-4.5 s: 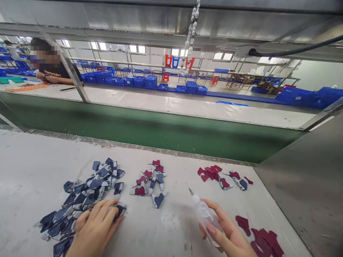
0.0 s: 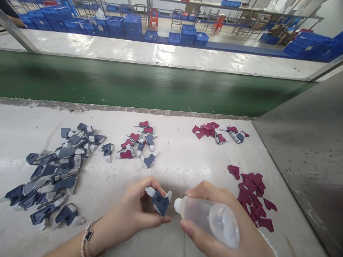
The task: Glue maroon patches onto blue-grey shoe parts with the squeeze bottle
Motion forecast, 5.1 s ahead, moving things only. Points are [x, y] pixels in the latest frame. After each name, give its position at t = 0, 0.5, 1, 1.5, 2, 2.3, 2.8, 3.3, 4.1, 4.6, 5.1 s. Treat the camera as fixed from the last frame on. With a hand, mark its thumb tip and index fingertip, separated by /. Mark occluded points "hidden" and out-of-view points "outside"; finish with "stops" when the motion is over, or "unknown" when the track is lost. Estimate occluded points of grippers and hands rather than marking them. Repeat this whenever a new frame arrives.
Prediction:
translucent squeeze bottle: [209, 219] [208, 218] [239, 195] [179, 164] stops
blue-grey shoe part: [161, 202] [160, 201] [157, 194] [160, 202] [160, 200] [160, 200] [160, 198] [162, 199] [162, 198] [164, 199] [165, 207]
maroon patch: [234, 171] [234, 171] [234, 171] [234, 171] [233, 170] [230, 173] [179, 227] [164, 213] [163, 203] [165, 203] [166, 213]
left hand: [172, 219]/[161, 199] [173, 217]/[161, 198] [168, 211]/[157, 189] [171, 216]/[158, 199] [170, 217]/[159, 197] [170, 217]/[159, 196] [166, 207]/[157, 195] [165, 207]/[161, 200] [164, 205]/[163, 192] [165, 210]/[164, 196] [168, 221]/[167, 207]
right hand: [184, 218]/[191, 213] [183, 218]/[187, 210] [248, 184]/[219, 181] [173, 170]/[177, 155] [231, 168]/[234, 165] [226, 170]/[229, 171] [179, 225]/[175, 223] [171, 204]/[173, 209] [171, 196]/[173, 206] [172, 196]/[175, 205] [172, 200]/[168, 201]

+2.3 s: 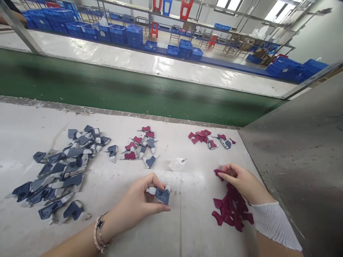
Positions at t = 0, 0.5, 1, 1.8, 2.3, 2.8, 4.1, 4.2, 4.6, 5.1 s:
blue-grey shoe part: [162, 194] [162, 193] [165, 193] [164, 192] [166, 193] [168, 198] [168, 203] [168, 202] [166, 195] [163, 199]
maroon patch: [220, 173] [180, 211] [168, 202] [166, 194] [167, 195] [169, 201] [169, 206] [169, 205] [166, 198] hidden
left hand: [171, 207]/[160, 192] [168, 200]/[159, 191] [167, 200]/[163, 193] [166, 198]/[166, 186] [166, 202]/[166, 190] [170, 210]/[170, 197] [169, 214]/[169, 199] [168, 215]/[170, 199] [163, 205]/[164, 189] [166, 203]/[164, 199]
right hand: [217, 171]/[219, 172] [180, 211]/[176, 211] [173, 196]/[173, 201] [173, 190]/[173, 199] [173, 190]/[175, 198] [174, 192]/[170, 194] [176, 200]/[172, 207] [175, 197]/[172, 205] [174, 201]/[167, 187] [176, 207]/[159, 192]

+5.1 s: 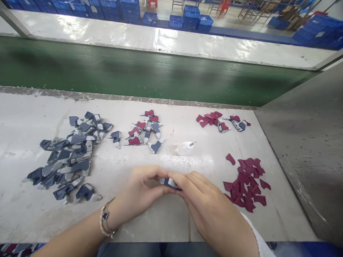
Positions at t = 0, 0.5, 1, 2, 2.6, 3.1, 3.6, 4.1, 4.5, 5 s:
translucent squeeze bottle: [185, 148] [185, 148] [185, 148] [271, 182] [272, 198] [222, 195] [206, 197] [202, 195] stops
blue-grey shoe part: [170, 183] [170, 180] [162, 166] [141, 152] stops
blue-grey shoe part: [116, 137] [116, 137] [116, 137] [130, 168] [162, 173] [167, 189] [166, 187] [166, 187] [165, 184] [166, 183]
left hand: [173, 187]/[171, 184] [178, 190]/[174, 183] [169, 171]/[161, 170] [125, 173]/[126, 157] [160, 157]/[164, 161] [177, 205]/[164, 179] [179, 200]/[163, 179] [177, 198]/[164, 180] [176, 197]/[164, 177] [176, 194]/[165, 176]
right hand: [184, 191]/[165, 177] [185, 189]/[164, 176] [188, 183]/[180, 167] [274, 183]/[264, 157] [251, 207]/[220, 177] [198, 210]/[203, 188] [187, 203]/[190, 187] [181, 198]/[185, 184] [181, 192]/[182, 182] [180, 194]/[182, 181]

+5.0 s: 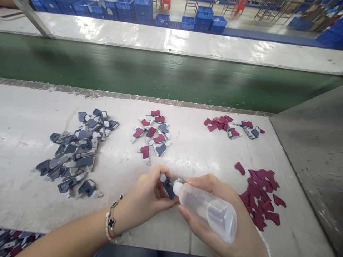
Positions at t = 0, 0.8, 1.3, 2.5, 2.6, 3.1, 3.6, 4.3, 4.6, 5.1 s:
translucent squeeze bottle: [206, 208] [206, 208] [209, 214] [217, 209] [213, 212] [209, 214] [218, 205] [222, 170] [194, 160] [190, 167]
blue-grey shoe part: [168, 187] [169, 187] [169, 185] [171, 186] [170, 186] [170, 186] [171, 186] [171, 189] [175, 195] [182, 211]
left hand: [179, 201]/[168, 180] [174, 201]/[167, 181] [174, 195]/[167, 177] [176, 194]/[169, 179] [174, 195]/[168, 179] [171, 197]/[167, 179] [178, 193]/[168, 178] [180, 205]/[165, 183] [179, 204]/[168, 186] [178, 207]/[174, 200]
right hand: [184, 203]/[186, 189] [181, 207]/[186, 194] [184, 211]/[198, 207] [190, 205]/[200, 204] [187, 210]/[198, 207] [182, 213]/[195, 209] [193, 202]/[201, 195] [216, 177]/[216, 160] [184, 168]/[186, 152] [237, 164]/[239, 161]

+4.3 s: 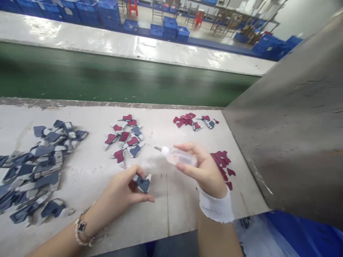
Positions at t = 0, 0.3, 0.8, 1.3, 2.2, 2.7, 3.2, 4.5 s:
translucent squeeze bottle: [180, 157] [163, 155] [161, 161] stops
blue-grey shoe part: [143, 183] [145, 186] [150, 195] [160, 200] [160, 207] [159, 216] [160, 222] [153, 245]
maroon patch: [203, 154] [203, 154] [203, 151] [179, 205] [163, 208] [162, 219] [161, 226] hidden
left hand: [155, 196]/[141, 181] [153, 196]/[144, 183] [152, 198]/[149, 194] [161, 202]/[156, 199] [167, 213]/[161, 206] [167, 227]/[160, 218] [167, 230]/[160, 223] [159, 247]/[146, 251]
right hand: [175, 163]/[176, 150] [155, 163]/[156, 149] [201, 152]/[203, 149] [180, 199]/[183, 199] [165, 203]/[169, 207] [165, 207]/[163, 206] [163, 210]/[162, 217] [164, 252]/[142, 238]

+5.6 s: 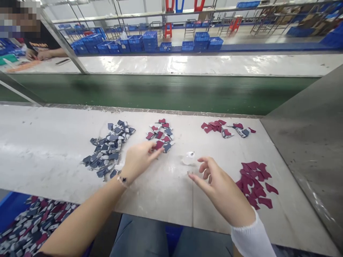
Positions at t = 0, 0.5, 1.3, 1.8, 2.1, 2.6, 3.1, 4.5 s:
translucent squeeze bottle: [189, 158] [196, 157] [239, 154] [206, 158] [213, 155] [223, 157] [221, 166] [211, 169]
blue-grey shoe part: [131, 131] [131, 131] [177, 163] [177, 169] [181, 188] [182, 175] [175, 171] [171, 172]
left hand: [163, 152]/[155, 152] [133, 132]/[129, 133] [174, 162]/[177, 159] [179, 164]/[182, 162] [185, 200]/[187, 182] [181, 177]/[189, 174] [178, 164]/[174, 167] [180, 188]/[174, 165]
right hand: [190, 172]/[195, 162] [190, 159]/[191, 150] [248, 155]/[225, 152] [205, 171]/[194, 157] [212, 168]/[200, 153] [225, 170]/[211, 155] [218, 198]/[207, 166] [198, 188]/[195, 165]

